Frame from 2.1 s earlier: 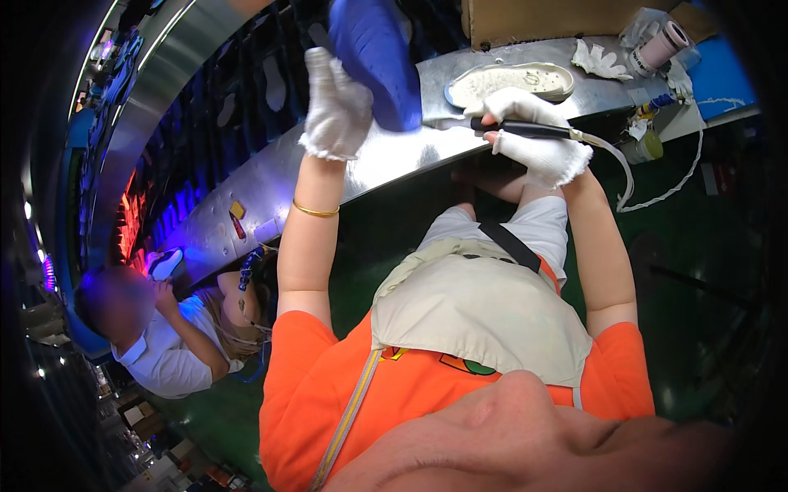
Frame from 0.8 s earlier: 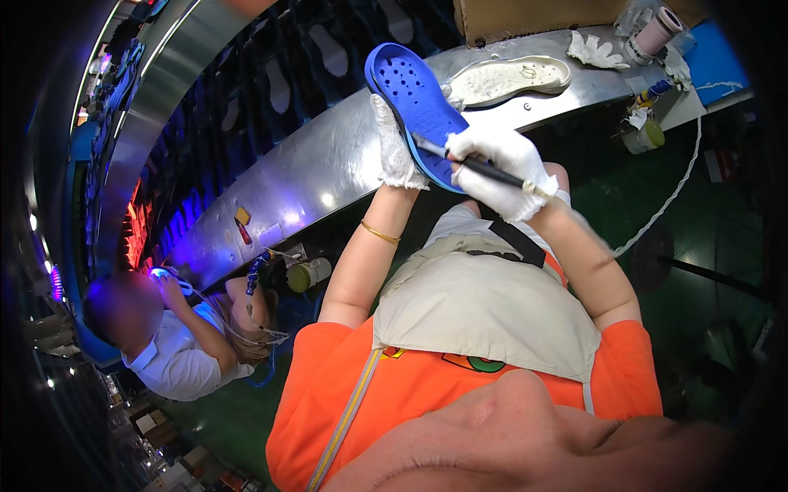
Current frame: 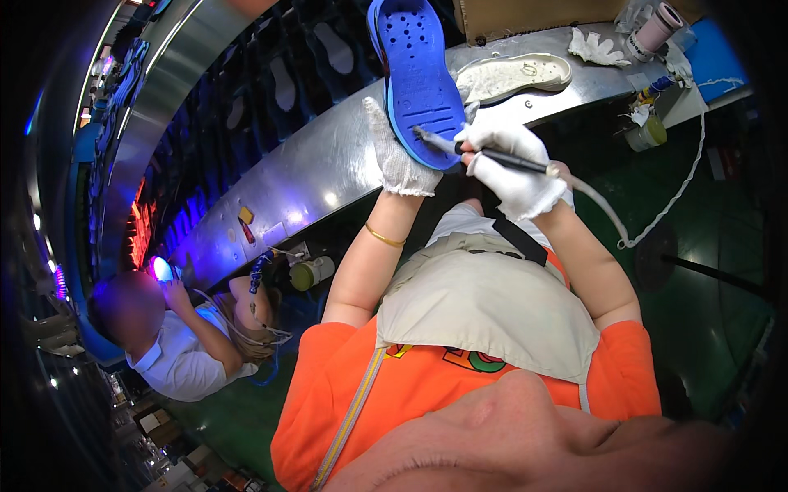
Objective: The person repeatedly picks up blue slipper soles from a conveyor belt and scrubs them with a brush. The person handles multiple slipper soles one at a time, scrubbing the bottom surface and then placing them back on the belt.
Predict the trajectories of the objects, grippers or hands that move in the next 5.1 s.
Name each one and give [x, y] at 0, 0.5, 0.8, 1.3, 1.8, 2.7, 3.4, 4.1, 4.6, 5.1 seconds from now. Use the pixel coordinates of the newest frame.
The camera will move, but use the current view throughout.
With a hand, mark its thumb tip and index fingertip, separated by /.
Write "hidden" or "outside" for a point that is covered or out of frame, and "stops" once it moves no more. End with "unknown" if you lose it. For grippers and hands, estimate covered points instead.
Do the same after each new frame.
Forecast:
black-handled brush with hose: [486, 153] [488, 161] [488, 175] [484, 157] [506, 140] [494, 126] [503, 95] [489, 100] [561, 89] [536, 98]
blue slipper sole: [419, 80] [423, 76] [415, 74] [454, 91] [462, 117] [429, 91] [439, 104] [429, 101] outside hidden
left hand: [365, 106]/[419, 73] [361, 85]/[420, 60] [353, 73]/[419, 52] [407, 61]/[450, 72] [439, 78]/[461, 97] [401, 92]/[437, 81] [404, 106]/[443, 91] [389, 93]/[442, 84] outside outside
right hand: [470, 164]/[471, 152] [477, 170]/[474, 160] [475, 186]/[472, 178] [471, 167]/[467, 160] [498, 159]/[492, 149] [476, 136]/[475, 131] [484, 95]/[482, 86] [476, 108]/[474, 94] [546, 96]/[554, 87] [527, 111]/[532, 97]

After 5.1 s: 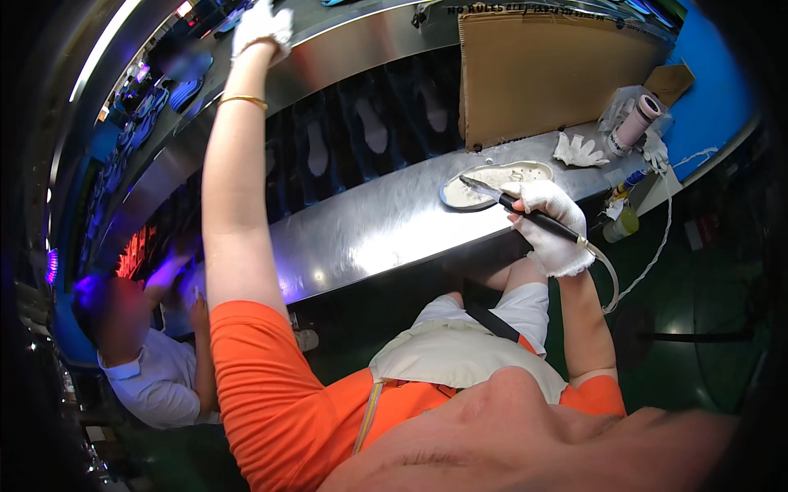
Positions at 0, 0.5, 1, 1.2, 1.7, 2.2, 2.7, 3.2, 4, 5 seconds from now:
black-handled brush with hose: [523, 209] [496, 220] [508, 232] [510, 225] [502, 218] [484, 244] [478, 288] [479, 266] [468, 261] [471, 242]
blue slipper sole: [186, 92] [204, 83] [238, 65] [345, 185] [456, 257] [451, 259] [440, 271] [429, 237] [402, 199] [429, 211]
left hand: [281, 7]/outside [197, 82]/[186, 98] [236, 73]/[231, 59] [338, 172]/[357, 165] [401, 218]/[457, 203] [408, 220]/[450, 214] [402, 228]/[451, 233] [378, 222]/[450, 208] [339, 202]/[426, 170] [428, 167]/[449, 190]
right hand: [516, 219]/[520, 208] [491, 229]/[493, 216] [497, 237]/[499, 225] [498, 230]/[502, 208] [486, 222]/[494, 206] [472, 253]/[474, 236] [465, 294]/[469, 282] [466, 270]/[470, 262] [460, 264]/[460, 256] [463, 259]/[460, 251]

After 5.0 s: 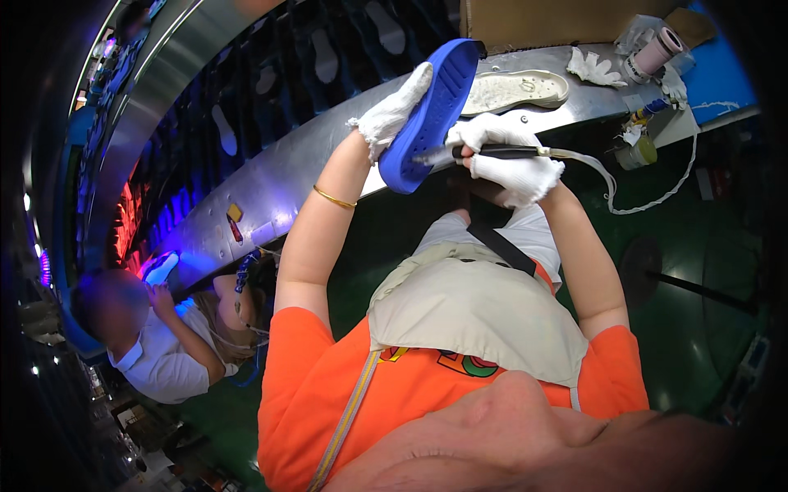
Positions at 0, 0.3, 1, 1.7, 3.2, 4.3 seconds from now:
black-handled brush with hose: [480, 151] [488, 147] [496, 142] [505, 146] [492, 159] [483, 162]
blue slipper sole: [430, 116] [426, 118] [420, 142] [452, 148] [427, 87] [464, 117]
left hand: [425, 68]/[452, 95] [424, 70]/[446, 97] [385, 118]/[425, 117] [407, 118]/[454, 108] [373, 98]/[426, 78] [430, 80]/[461, 96]
right hand: [472, 170]/[468, 161] [475, 164]/[471, 155] [487, 149]/[486, 133] [483, 151]/[484, 134] [476, 171]/[475, 160] [472, 179]/[467, 171]

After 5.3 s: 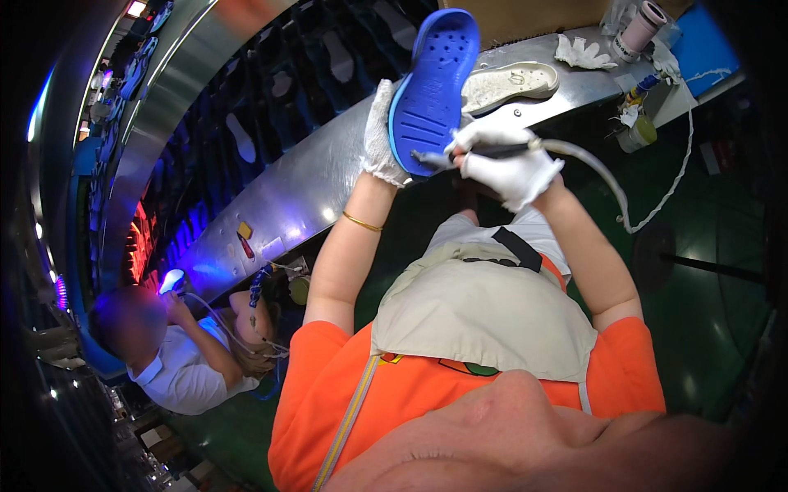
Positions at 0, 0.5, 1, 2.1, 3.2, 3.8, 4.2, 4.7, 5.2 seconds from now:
black-handled brush with hose: [477, 153] [466, 175] [484, 133] [490, 134] [457, 187] [458, 193] [469, 182] [461, 200] [470, 185]
blue slipper sole: [433, 93] [429, 104] [430, 116] [434, 125] [420, 135] [427, 137] [431, 144] stops
left hand: [384, 84]/[441, 81] [389, 109]/[433, 94] [394, 121]/[426, 105] [392, 119]/[438, 107] [381, 134]/[436, 121] [382, 136]/[438, 123] [410, 145]/[451, 130] [392, 134]/[447, 126] [396, 134]/[445, 125]
right hand: [466, 166]/[462, 159] [448, 181]/[447, 172] [465, 136]/[464, 128] [493, 147]/[487, 136] [453, 192]/[445, 188] [451, 195]/[445, 188] [462, 190]/[456, 181] [452, 202]/[447, 196] [461, 193]/[456, 183]

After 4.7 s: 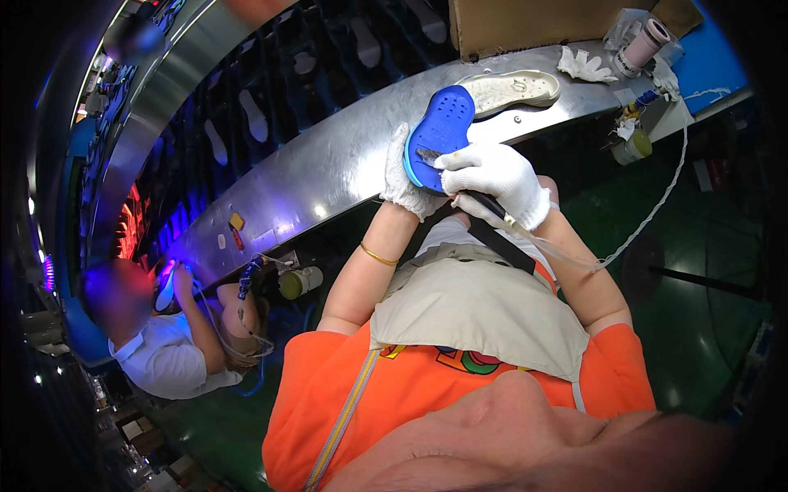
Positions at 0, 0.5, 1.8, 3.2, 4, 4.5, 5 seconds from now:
black-handled brush with hose: [470, 192] [480, 177] [546, 108] [549, 145] [542, 158] [547, 162] [527, 210]
blue slipper sole: [440, 138] [445, 140] outside hidden hidden hidden hidden
blue slipper sole: hidden hidden [151, 19] outside [478, 200] [497, 185] [495, 189]
left hand: [402, 127]/[456, 123] [406, 127]/[454, 122] outside outside [415, 137]/[491, 127] [444, 137]/[483, 127] [449, 126]/[499, 136]
right hand: [461, 194]/[458, 187] [471, 185]/[467, 175] [569, 112]/[565, 100] [530, 152]/[534, 141] [529, 160]/[533, 147] [526, 162]/[531, 148] [516, 211]/[523, 199]

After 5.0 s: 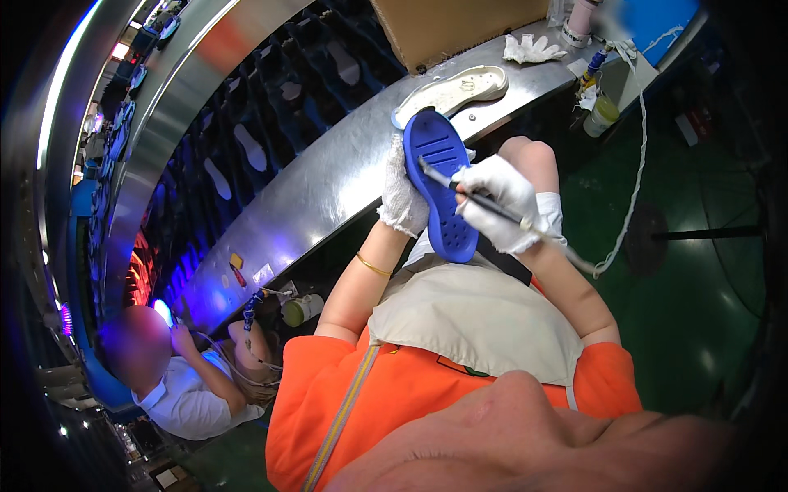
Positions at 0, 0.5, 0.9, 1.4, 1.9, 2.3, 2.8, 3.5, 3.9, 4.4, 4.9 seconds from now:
black-handled brush with hose: [474, 197] [479, 199] [459, 162] [470, 157] [463, 159] [438, 178] [410, 165] [398, 152] [384, 171] [379, 193] [391, 159]
blue slipper sole: [440, 184] [422, 172] [372, 136] [380, 99] [402, 104] [369, 148] [349, 166] [342, 186] [371, 191] [341, 185] [333, 167]
left hand: [391, 138]/[442, 135] [373, 160]/[451, 154] [333, 141]/[391, 106] [321, 114]/[393, 72] [356, 94]/[415, 96] [341, 115]/[384, 130] [325, 126]/[367, 136] [315, 188]/[341, 167] [324, 183]/[362, 160] [293, 189]/[334, 155] [293, 192]/[331, 155]
right hand: [464, 200]/[467, 187] [465, 202]/[469, 192] [441, 174]/[445, 168] [459, 155]/[462, 153] [457, 167]/[454, 163] [433, 187]/[425, 182] [414, 180]/[410, 174] [389, 166]/[386, 154] [370, 176]/[364, 163] [371, 206]/[367, 193] [380, 172]/[375, 164]

